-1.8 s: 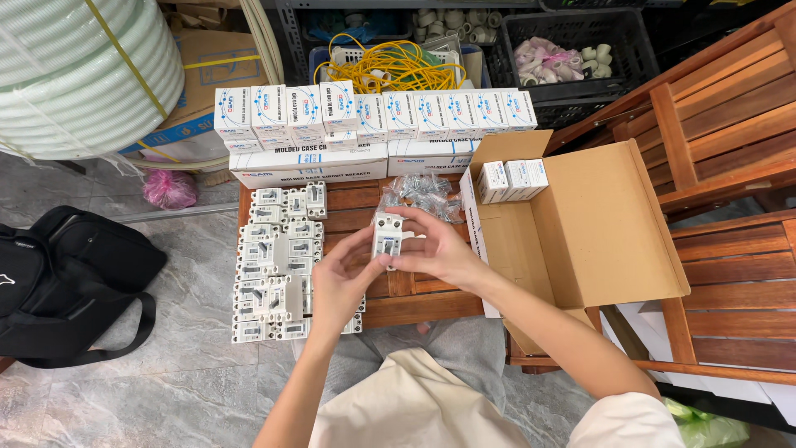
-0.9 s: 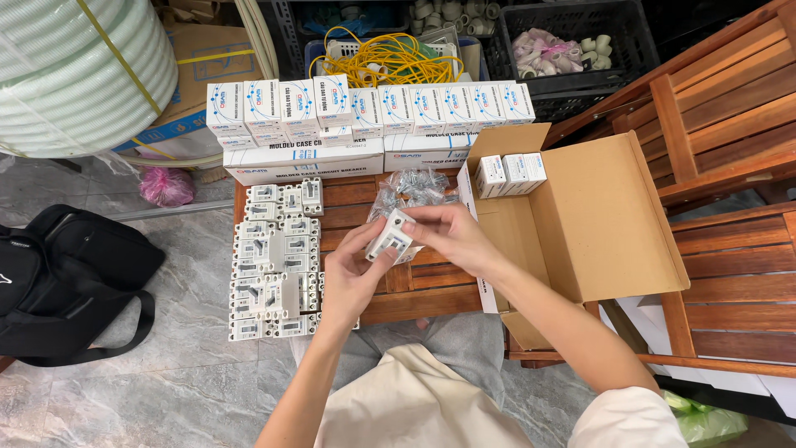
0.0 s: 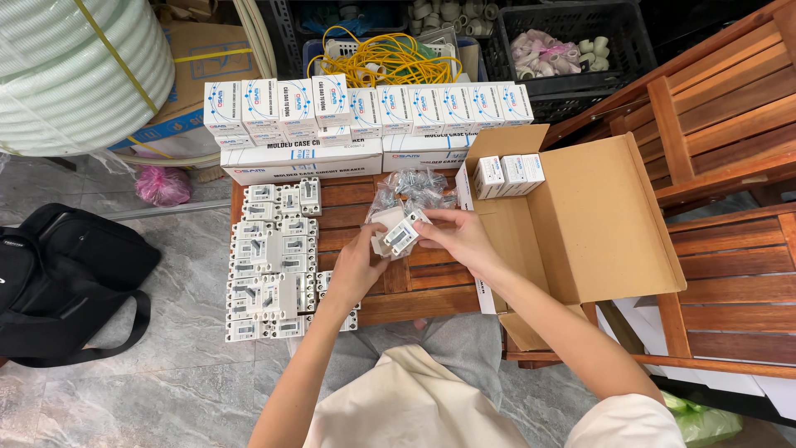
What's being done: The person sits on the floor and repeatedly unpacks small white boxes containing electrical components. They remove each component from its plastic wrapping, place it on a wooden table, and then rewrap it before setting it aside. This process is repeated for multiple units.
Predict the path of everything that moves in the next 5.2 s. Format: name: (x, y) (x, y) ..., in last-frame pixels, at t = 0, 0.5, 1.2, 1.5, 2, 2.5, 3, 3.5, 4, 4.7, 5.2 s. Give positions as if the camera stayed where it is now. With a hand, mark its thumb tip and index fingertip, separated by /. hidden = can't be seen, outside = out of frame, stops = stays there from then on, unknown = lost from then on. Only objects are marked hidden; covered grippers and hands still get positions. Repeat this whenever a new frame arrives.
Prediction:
small clear bag of screws: hidden hidden hidden hidden (439, 199) (431, 188) (425, 184) (398, 221) (392, 233) (383, 241) hidden
left hand: (387, 262)/(385, 231) (385, 259)/(381, 225) (386, 260)/(382, 224) (385, 261)/(382, 225) (385, 262)/(382, 225) (396, 256)/(386, 225) (378, 231)/(368, 220) (397, 235)/(389, 218) (387, 234)/(392, 231) (373, 244)/(370, 239) (375, 240)/(375, 234)
right hand: (415, 225)/(418, 215) (405, 232)/(420, 216) (394, 245)/(417, 219) (408, 216)/(423, 205) (449, 209)/(443, 203) (439, 193)/(433, 191) (432, 184)/(428, 176) (403, 230)/(400, 221) (401, 240)/(394, 233) (392, 241)/(391, 249) (398, 234)/(390, 226)

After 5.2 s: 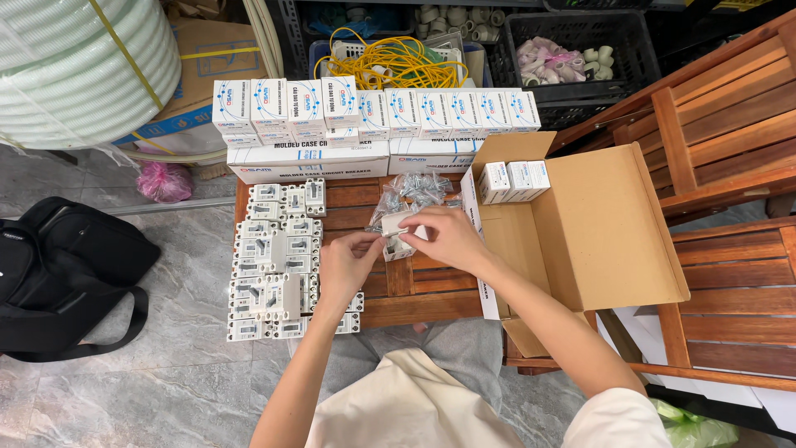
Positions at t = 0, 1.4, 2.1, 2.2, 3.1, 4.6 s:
left hand: (381, 241)/(381, 234) (391, 246)/(390, 236) (386, 250)/(388, 236) (385, 251)/(386, 235) (384, 255)/(391, 238) (387, 261)/(374, 223)
right hand: (404, 235)/(397, 227) (409, 241)/(403, 223) (411, 249)/(401, 238) (412, 249)/(401, 239) (414, 253)/(403, 249) (418, 241)/(411, 215)

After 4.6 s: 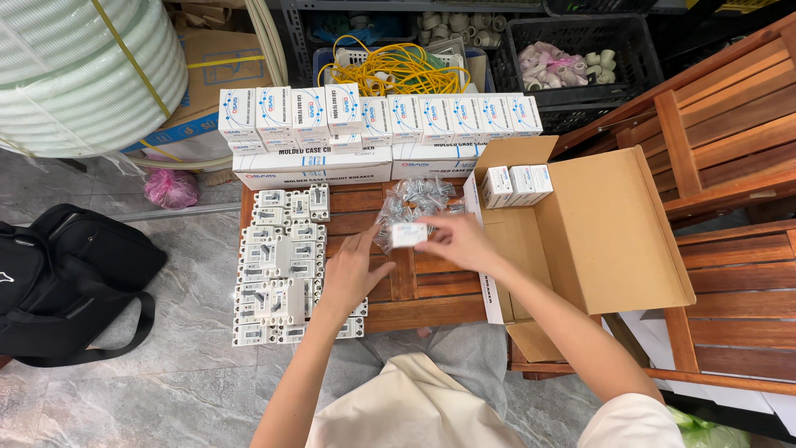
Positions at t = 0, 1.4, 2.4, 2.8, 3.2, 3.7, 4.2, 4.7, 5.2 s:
small white product box: (408, 234) (378, 103) stops
small white product box: (498, 185) (498, 185) (435, 229) (410, 254) (414, 257) (409, 259) (407, 248) (394, 248) (408, 252)
left hand: (390, 267)/(377, 229) (396, 283)/(394, 269) (399, 251)/(398, 223) (399, 266)/(400, 231) (398, 272)/(396, 236) (394, 278)/(396, 241) (385, 247)/(402, 234) (402, 261)/(385, 221) (394, 272)/(394, 229)
right hand: (421, 247)/(414, 222) (429, 147)/(428, 133) (442, 238)/(438, 187) (412, 263)/(402, 216) (411, 282)/(398, 235) (414, 282)/(398, 242) (406, 279)/(404, 211) (393, 276)/(403, 230) (412, 263)/(419, 242)

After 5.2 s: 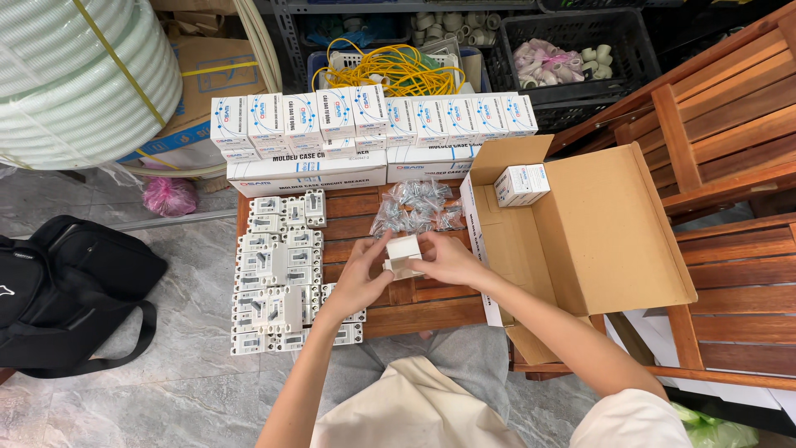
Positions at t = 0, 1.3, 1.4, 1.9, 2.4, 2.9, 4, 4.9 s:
white circuit breaker: (279, 263) (279, 263) (279, 263) (279, 261) (311, 241) (379, 233) (404, 230) (398, 261)
left hand: (389, 276)/(389, 232) (381, 272)/(383, 258) (378, 275)/(377, 260) (290, 264)/(251, 264) (319, 253)/(304, 228) (402, 256)/(354, 205) (395, 292)/(376, 250) (383, 283)/(383, 246)
right hand: (408, 266)/(414, 244) (408, 260)/(415, 244) (407, 265)/(415, 246) (411, 254)/(417, 225) (393, 254)/(387, 209) (393, 246)/(386, 218) (422, 247)/(423, 213) (413, 269)/(406, 253)

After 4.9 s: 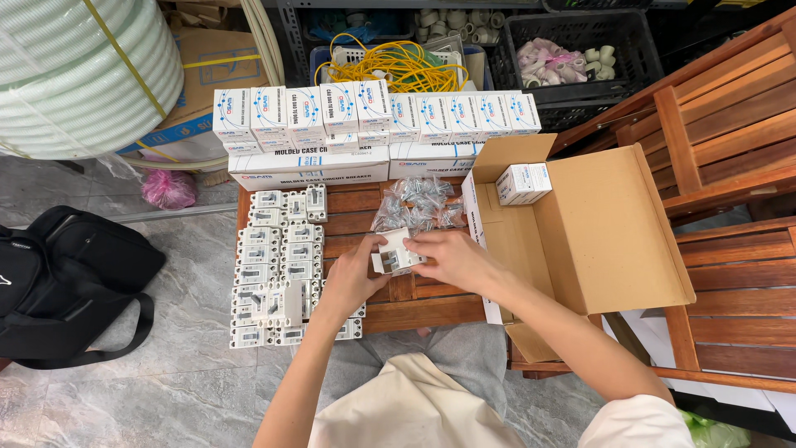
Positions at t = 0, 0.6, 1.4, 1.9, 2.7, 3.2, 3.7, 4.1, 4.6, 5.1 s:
small white product box: (396, 253) (394, 252) (391, 249) (389, 240) (390, 249) (390, 249) (390, 249) (380, 241) stops
small clear bag of screws: hidden hidden hidden (437, 209) (409, 225) (392, 227) (390, 234) (379, 245) (372, 245) (381, 246)
left hand: (384, 279)/(385, 243) (385, 281)/(387, 243) (383, 277)/(385, 239) (376, 263)/(378, 227) (405, 233)/(397, 211) (394, 237)/(392, 224) (388, 243)/(384, 234) (360, 251)/(357, 245) (359, 250)/(360, 243) (364, 245)/(364, 240)
right hand: (415, 266)/(407, 250) (413, 266)/(407, 251) (399, 277)/(405, 259) (438, 206)/(442, 202) (420, 218)/(415, 209) (399, 250)/(391, 228) (401, 240)/(393, 230) (382, 245)/(377, 243) (375, 246)/(371, 242) (382, 244)/(369, 229)

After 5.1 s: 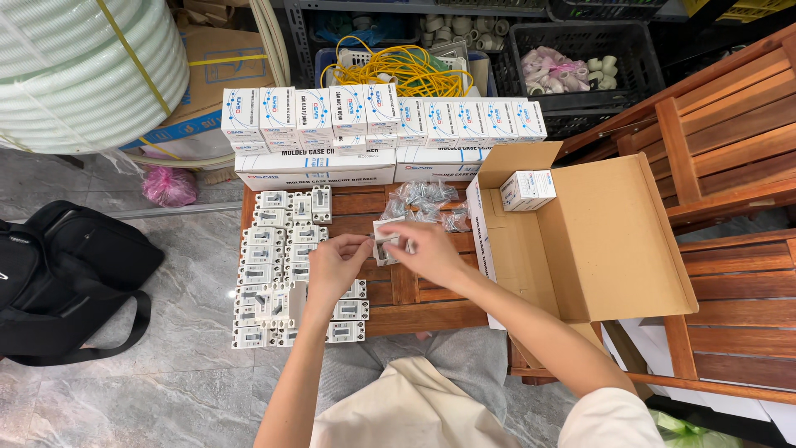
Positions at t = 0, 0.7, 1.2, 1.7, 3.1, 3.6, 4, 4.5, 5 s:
small white product box: (388, 241) (394, 239) (393, 246) (393, 246) (395, 247) (438, 149) (419, 119) (411, 104) (415, 102)
left hand: (370, 245)/(369, 241) (390, 247)/(376, 238) (380, 254)/(377, 239) (386, 252)/(377, 238) (386, 255)/(380, 238) (402, 271)/(394, 260) (401, 306)/(406, 280) stops
right hand: (389, 245)/(376, 229) (400, 251)/(397, 214) (406, 248)/(398, 238) (403, 255)/(394, 246) (404, 254)/(396, 236) (450, 170)/(450, 141) (430, 139)/(427, 125) (424, 127)/(423, 106) (509, 172)/(521, 167)

